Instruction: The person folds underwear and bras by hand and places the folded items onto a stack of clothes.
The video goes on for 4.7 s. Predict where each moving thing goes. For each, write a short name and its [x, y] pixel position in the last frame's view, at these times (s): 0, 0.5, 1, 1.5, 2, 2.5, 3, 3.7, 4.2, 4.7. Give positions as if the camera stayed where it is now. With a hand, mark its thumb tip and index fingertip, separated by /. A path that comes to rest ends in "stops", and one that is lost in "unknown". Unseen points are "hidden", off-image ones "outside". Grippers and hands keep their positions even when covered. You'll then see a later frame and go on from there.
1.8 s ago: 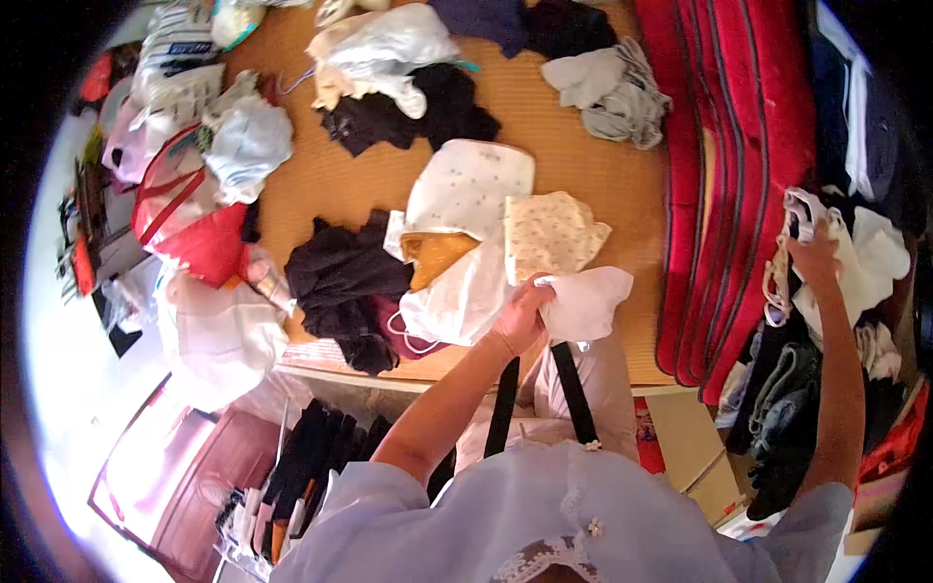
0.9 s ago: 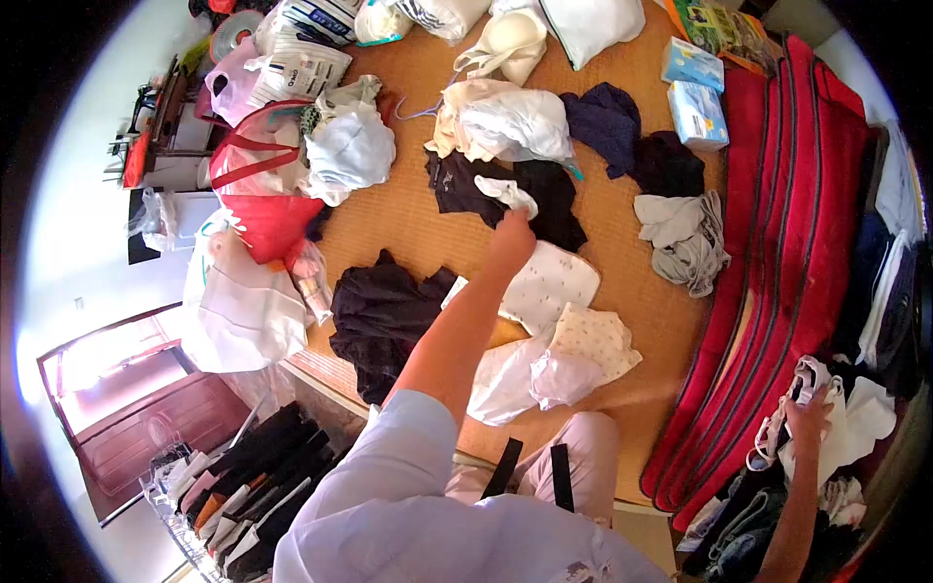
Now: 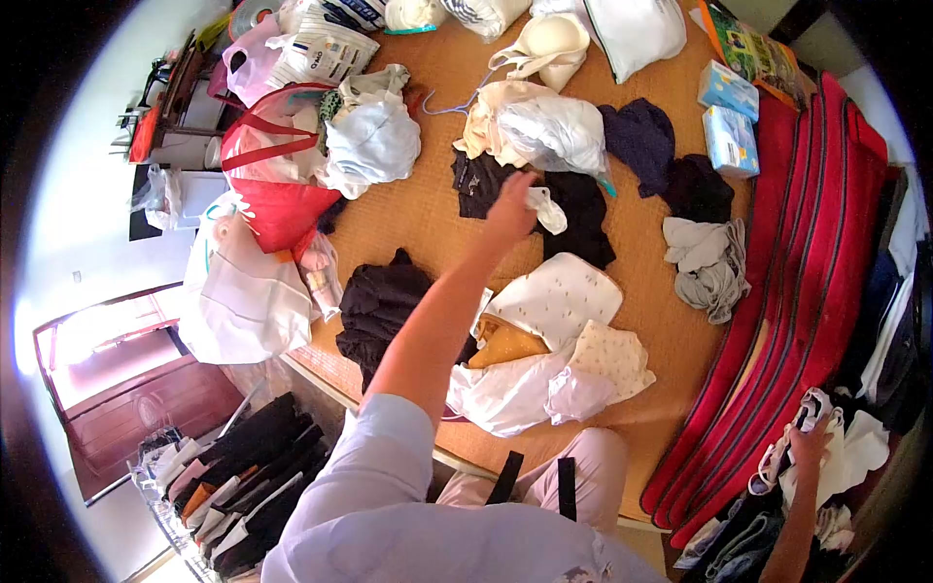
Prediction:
small white sock: [547, 210] [389, 211] [360, 225] stops
beige lace bra: [488, 120] [488, 120] [560, 122] [640, 226] [596, 215] [438, 518] [387, 531] outside outside outside
clear plastic zip bag: [555, 134] [555, 134] [634, 158] [681, 247] [666, 255] stops
left hand: [533, 208]/[531, 177] [410, 194]/[383, 189] [605, 165]/[614, 144] [660, 340]/[668, 320] [589, 307]/[606, 274] outside [266, 493]/[265, 491] outside outside outside/[312, 576]
right hand: [796, 436]/[828, 413] [795, 438]/[827, 412] [794, 434]/[827, 413] [794, 431]/[832, 414] [796, 440]/[832, 416] [533, 484]/[531, 423] outside/[421, 551] outside outside outside

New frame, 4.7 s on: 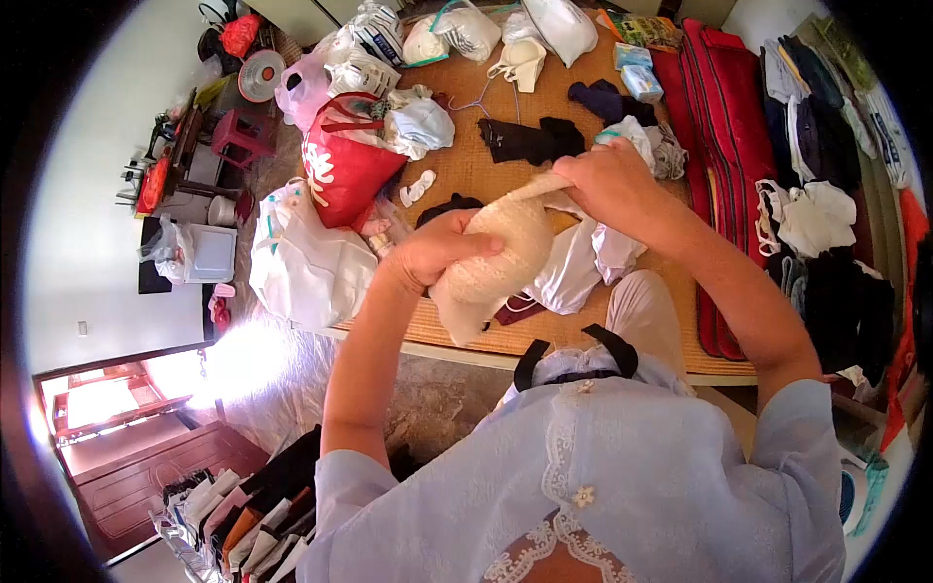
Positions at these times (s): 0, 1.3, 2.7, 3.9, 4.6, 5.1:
beige lace bra: [499, 255] [495, 312] [826, 190] [808, 226] stops
white camisole: [566, 270] [566, 270] [566, 270] [561, 249] [596, 266] [588, 251]
left hand: [504, 249]/[517, 237] [471, 257]/[500, 256] [470, 280]/[469, 285] [543, 280]/[527, 256] [620, 310]/[621, 305] [566, 279]/[549, 258]
right hand: [571, 191]/[570, 185] [518, 365]/[501, 332] [850, 183]/[845, 189] [716, 199]/[714, 190] [628, 268]/[623, 273] [615, 259]/[604, 266]

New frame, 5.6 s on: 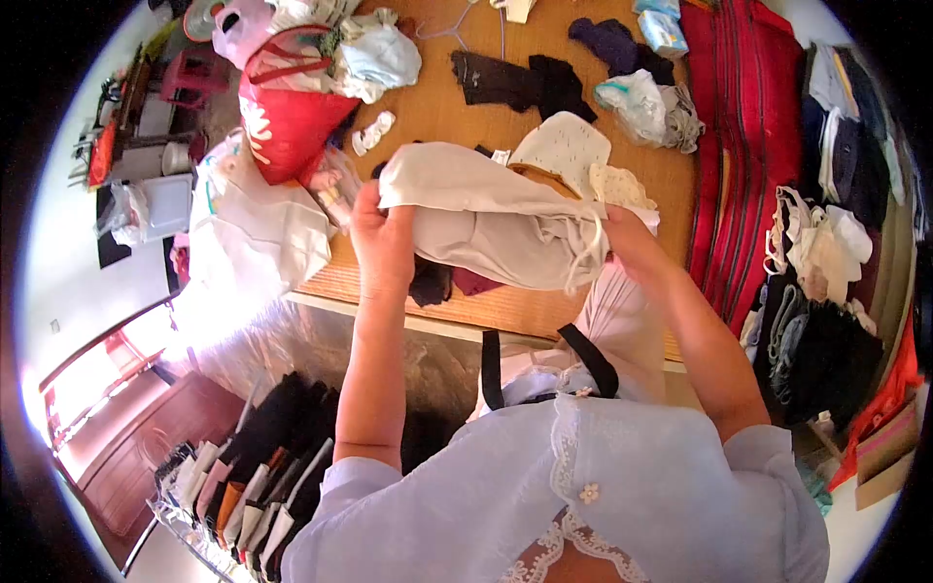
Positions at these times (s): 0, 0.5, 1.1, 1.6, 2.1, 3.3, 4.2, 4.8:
white camisole: [493, 216] [326, 211] [398, 218] [431, 220] [458, 204] [385, 285] [584, 328] [508, 347]
left hand: [407, 186]/[404, 182] [216, 225]/[196, 204] [225, 275]/[206, 263] [256, 265]/[249, 237] [294, 251]/[293, 231] [275, 285]/[296, 258] [206, 332]/[216, 232] [423, 426]/[418, 401]
right hand: [583, 218]/[572, 217] [476, 270]/[512, 201] [539, 202]/[531, 180] [621, 195]/[578, 153] [628, 97]/[609, 86] [606, 181]/[588, 144] [584, 393]/[575, 336] [596, 439]/[595, 394]

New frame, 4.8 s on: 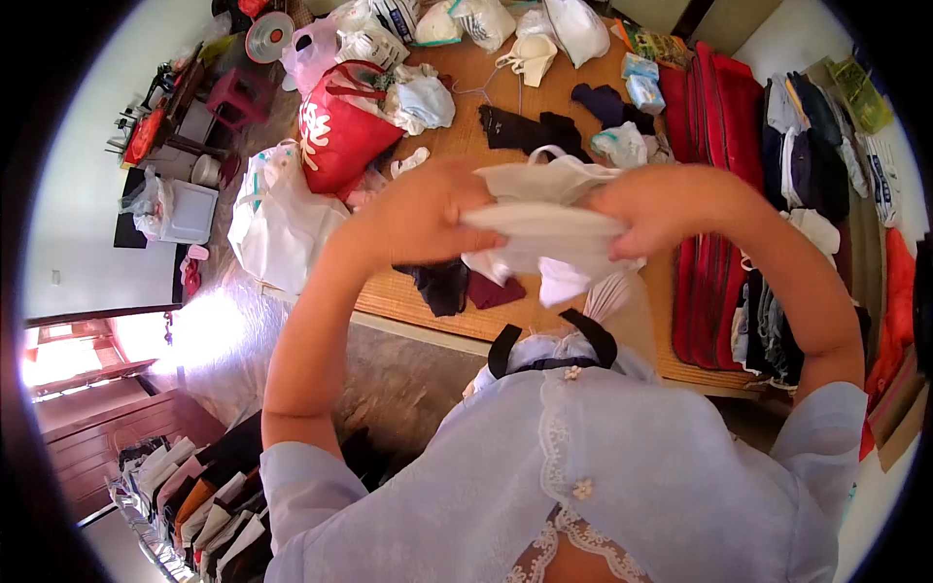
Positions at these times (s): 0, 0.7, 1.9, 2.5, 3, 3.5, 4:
white camisole: [544, 226] [523, 286] [491, 160] [503, 165] [555, 343] [537, 310] [447, 335]
left hand: [486, 249]/[486, 224] [426, 332]/[440, 308] [391, 152]/[392, 151] [378, 185]/[372, 163] [437, 398]/[439, 397] [415, 321]/[430, 275] [456, 289]/[452, 275]
right hand: [620, 256]/[612, 229] [642, 299]/[641, 294] [610, 63]/[594, 65] [613, 146]/[605, 114] [664, 364]/[667, 349] [658, 299]/[636, 285] [518, 331]/[497, 327]

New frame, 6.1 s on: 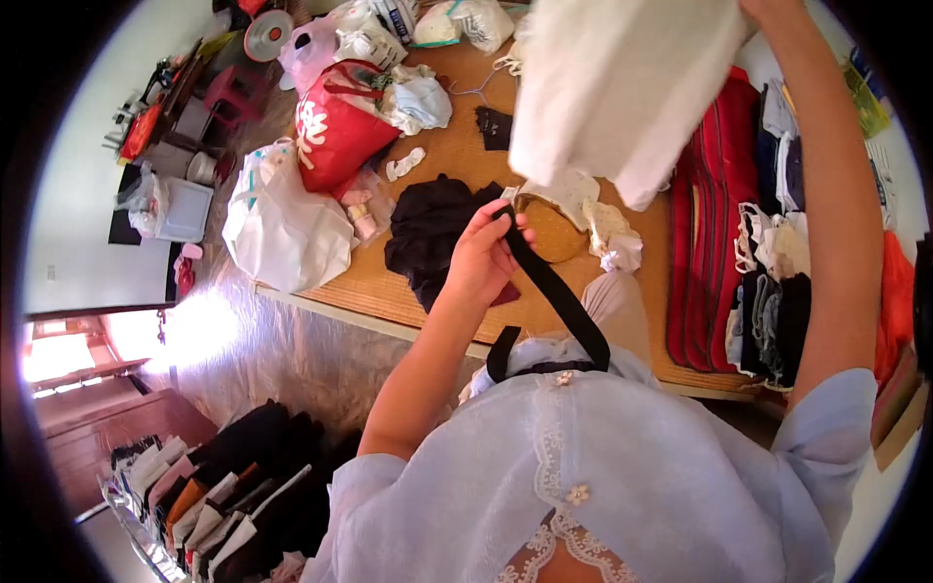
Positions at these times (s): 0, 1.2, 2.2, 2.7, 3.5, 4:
white camisole: [620, 87] [456, 225] [789, 161] [802, 253] [783, 256] [788, 251]
left hand: [504, 220]/[506, 204] [406, 214]/[444, 185] [606, 163]/[622, 183] [561, 186]/[570, 197] [525, 202]/[522, 209] [485, 165]/[469, 153]
right hand: outside [497, 178]/[500, 161] [797, 167]/[784, 164] [817, 273]/[831, 260] [791, 260]/[800, 267] [627, 101]/[624, 87]

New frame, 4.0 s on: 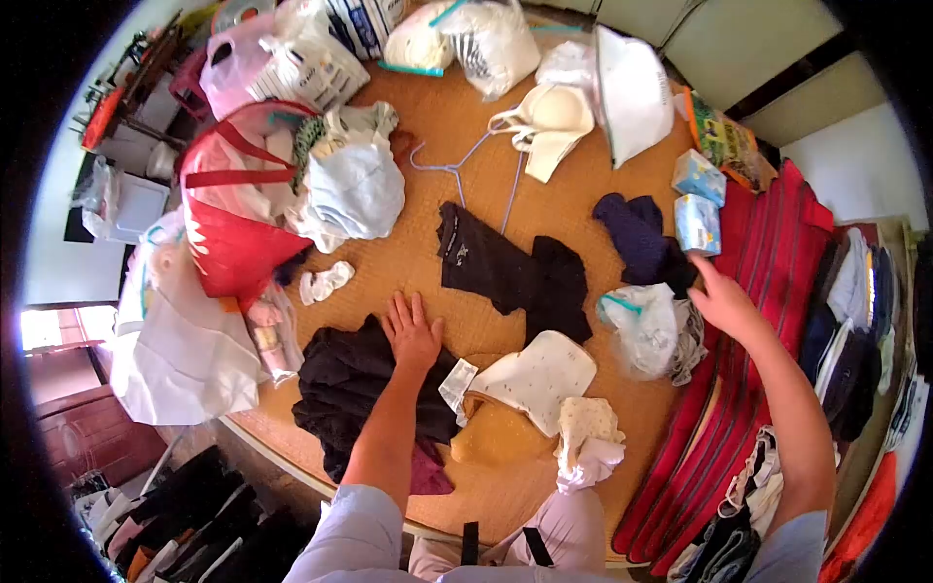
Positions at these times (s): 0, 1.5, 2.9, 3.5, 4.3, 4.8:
cream padded bra: [550, 124] outside outside outside outside outside
left hand: [435, 320]/[414, 296] [440, 564]/[441, 537] outside unknown

